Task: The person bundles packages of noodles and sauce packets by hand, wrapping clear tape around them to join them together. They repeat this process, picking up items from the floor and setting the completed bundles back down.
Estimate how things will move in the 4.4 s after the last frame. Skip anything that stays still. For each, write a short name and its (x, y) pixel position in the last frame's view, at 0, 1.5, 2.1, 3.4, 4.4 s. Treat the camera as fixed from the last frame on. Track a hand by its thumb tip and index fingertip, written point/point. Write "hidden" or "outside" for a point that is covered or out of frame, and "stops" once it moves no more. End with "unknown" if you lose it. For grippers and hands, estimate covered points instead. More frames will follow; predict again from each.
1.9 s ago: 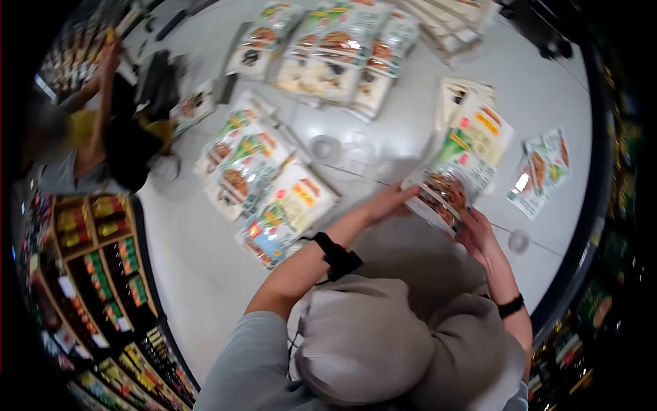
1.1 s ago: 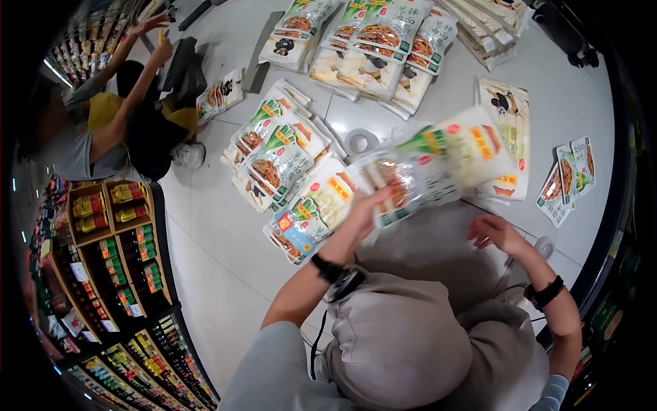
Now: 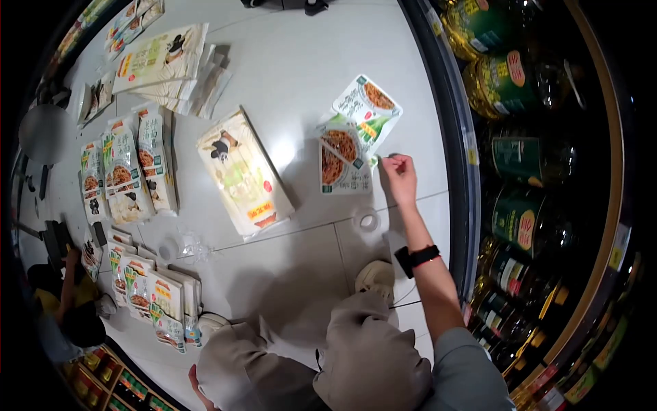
long noodle package with red and yellow logo: (244, 173) (244, 173) (281, 229) (234, 198) (234, 198)
green and white sauce packet: (369, 107) (270, 244) (251, 320) (298, 245) (312, 257)
green and white sauce packet: (344, 142) (257, 199) (226, 283) (290, 184) (308, 210)
left hand: (211, 382)/(190, 369) (228, 253)/(223, 242) (211, 326)/(202, 314) (259, 252)/(257, 239) (268, 271)/(264, 267)
right hand: (384, 156)/(392, 156) (280, 178)/(287, 156) (312, 187)/(297, 183) (304, 184)/(299, 180) (315, 197)/(307, 198)

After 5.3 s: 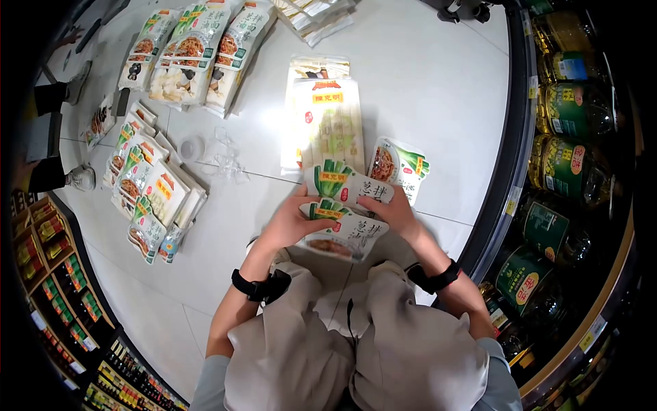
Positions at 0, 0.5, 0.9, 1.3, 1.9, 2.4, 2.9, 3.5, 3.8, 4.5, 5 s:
green and white sauce packet: (344, 232) (341, 221) (336, 216) (288, 184) (322, 183) (328, 203) (332, 158) (335, 165) (319, 170) stops
green and white sauce packet: (351, 189) (344, 178) (336, 177) (347, 172) (324, 138) (309, 200) stops
left hand: (329, 215)/(329, 200) (331, 208)/(333, 198) (327, 202)/(327, 193) (266, 180)/(265, 166) (303, 191)/(306, 169) (320, 218)/(315, 196) (304, 156)/(294, 163) (303, 159)/(294, 148) (288, 164)/(287, 168) (284, 160)/(280, 169) (286, 158)/(284, 166)
right hand: (359, 202)/(355, 191) (350, 191)/(348, 182) (343, 185)/(338, 175) (351, 172)/(351, 161) (337, 177)/(338, 159) (342, 201)/(340, 192) (349, 156)/(360, 144) (356, 165)/(361, 166) (335, 174)/(345, 173) stops

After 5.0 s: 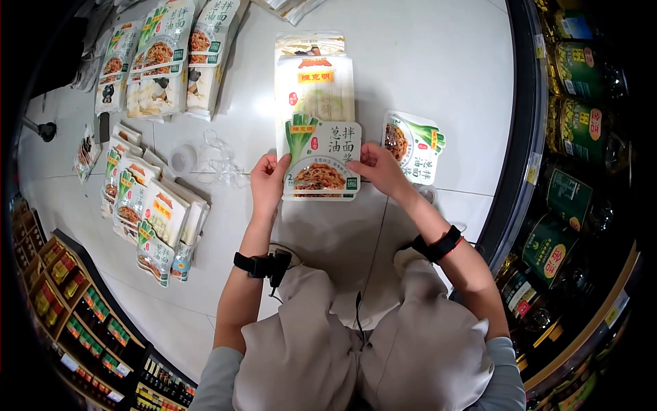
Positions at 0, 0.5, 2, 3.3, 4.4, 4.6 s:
long noodle package with red and yellow logo: (316, 115) (316, 115) (316, 115) (316, 115) (302, 112) (306, 112)
green and white sauce packet: (322, 156) (319, 156) (319, 153) stops
roll of clear tape: (425, 195) hidden (391, 153) (374, 148) stops
left hand: (287, 153)/(286, 162) (280, 152)/(282, 162) (352, 175)/(354, 181) (241, 158)/(239, 158) (268, 153)/(273, 150) (269, 153)/(269, 154)
right hand: (349, 161)/(352, 158) (362, 165)/(367, 155) (378, 174)/(399, 133) (370, 149)/(368, 139) (365, 146)/(369, 154) (364, 148)/(369, 157)

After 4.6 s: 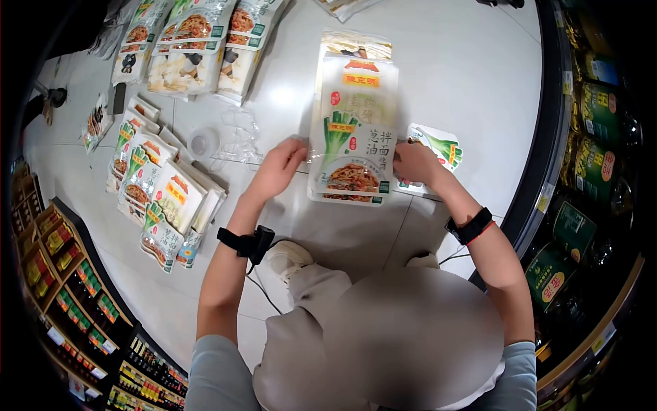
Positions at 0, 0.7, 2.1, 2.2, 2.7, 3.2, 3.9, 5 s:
long noodle package with red and yellow logo: (355, 116) (358, 121) (355, 124) (354, 124) (355, 118) (366, 109) (330, 132) (330, 139)
green and white sauce packet: (355, 155) (361, 167) (343, 168) (343, 168) (345, 161) (362, 147) hidden hidden
green and white sauce packet: (349, 197) (350, 212) (330, 212) (331, 212) (331, 207) (346, 198) hidden hidden
roll of clear tape: (401, 159) (402, 186) (390, 199) (391, 197) hidden hidden (360, 181) (389, 153)
left hand: (303, 150)/(302, 151) (314, 155)/(314, 161) (289, 152)/(291, 166) (286, 154)/(288, 168) (328, 157)/(339, 157) (347, 169)/(360, 162) (368, 170)/(375, 169) (318, 170)/(308, 180)
right hand: (396, 158)/(399, 167) (388, 171)/(377, 176) (377, 177)/(363, 179) (378, 177)/(366, 180) (373, 185)/(359, 176) (377, 187)/(367, 164) (351, 183)/(354, 171) (380, 154)/(386, 153)

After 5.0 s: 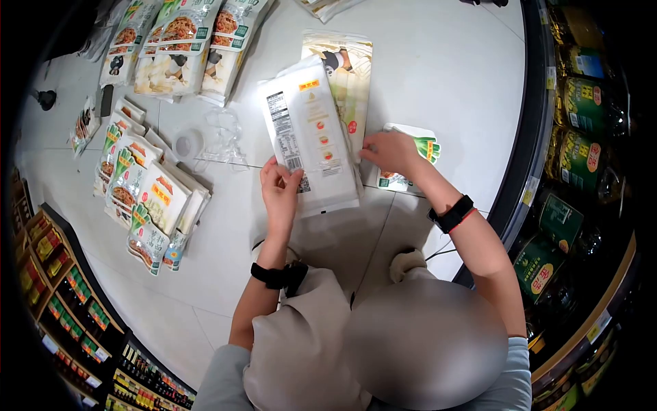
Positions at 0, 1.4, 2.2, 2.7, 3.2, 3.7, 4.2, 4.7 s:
long noodle package with red and yellow logo: (310, 137) (340, 129) (345, 130) (346, 128) (350, 127) (350, 126) (350, 122) (336, 134)
green and white sauce packet: hidden (343, 164) (356, 161) (362, 160) (361, 159) (361, 158) (361, 159) hidden
green and white sauce packet: hidden (341, 218) (363, 202) (370, 200) (368, 199) (366, 197) (370, 197) hidden
roll of clear tape: (370, 150) (351, 177) (417, 155) (411, 149) (416, 150) (420, 154) (402, 153) (354, 179)
left hand: (299, 168)/(290, 178) (330, 167)/(353, 164) (329, 191)/(328, 203) (340, 197)/(343, 210) (338, 193)/(336, 203) (337, 189)/(334, 196) (348, 189)/(329, 164) (319, 189)/(311, 167)
right hand: (360, 150)/(367, 150) (338, 182)/(355, 157) (409, 164)/(413, 160) (404, 153)/(399, 147) (410, 156)/(404, 153) (413, 158)/(410, 156) (394, 156)/(388, 155) (340, 182)/(347, 180)

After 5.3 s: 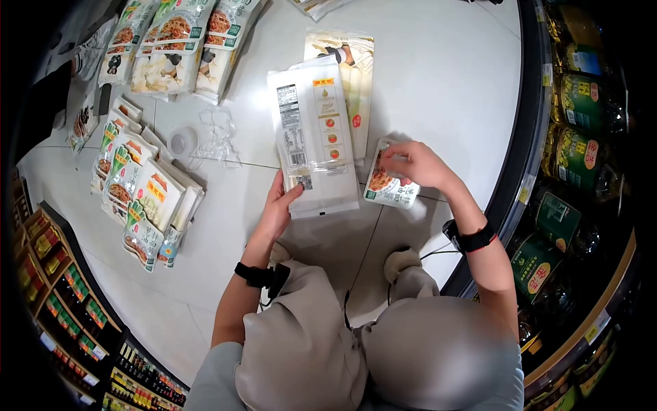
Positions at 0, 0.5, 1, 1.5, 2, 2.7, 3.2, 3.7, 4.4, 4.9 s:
long noodle package with red and yellow logo: (312, 136) (343, 135) (300, 127) (315, 135) (341, 127) (313, 129) (326, 123) stops
green and white sauce packet: hidden hidden (308, 161) (314, 173) (335, 168) (333, 162) (332, 157) (343, 155) (337, 156) (325, 163)
green and white sauce packet: hidden hidden (322, 198) (317, 223) hidden hidden (345, 195) (357, 194) (345, 195) (330, 211)
roll of clear tape: (395, 158) (377, 169) (322, 167) (377, 149) (370, 156) (398, 144) (392, 147) (385, 150) (411, 137) (401, 150)
left hand: (300, 183)/(296, 162) (317, 180)/(330, 166) (295, 180)/(293, 164) (289, 192)/(300, 176) (323, 171)/(325, 178) (291, 176)/(300, 168) (318, 177)/(321, 175) (329, 175)/(334, 175) (315, 174)/(317, 163) (295, 175)/(305, 165)
right hand: (385, 161)/(388, 166) (363, 161)/(355, 166) (318, 169)/(330, 157) (366, 155)/(362, 148) (361, 151)/(362, 153) (381, 148)/(379, 139) (340, 156)/(355, 139) (376, 155)/(386, 151) (405, 146)/(399, 140) (391, 157)/(386, 150)

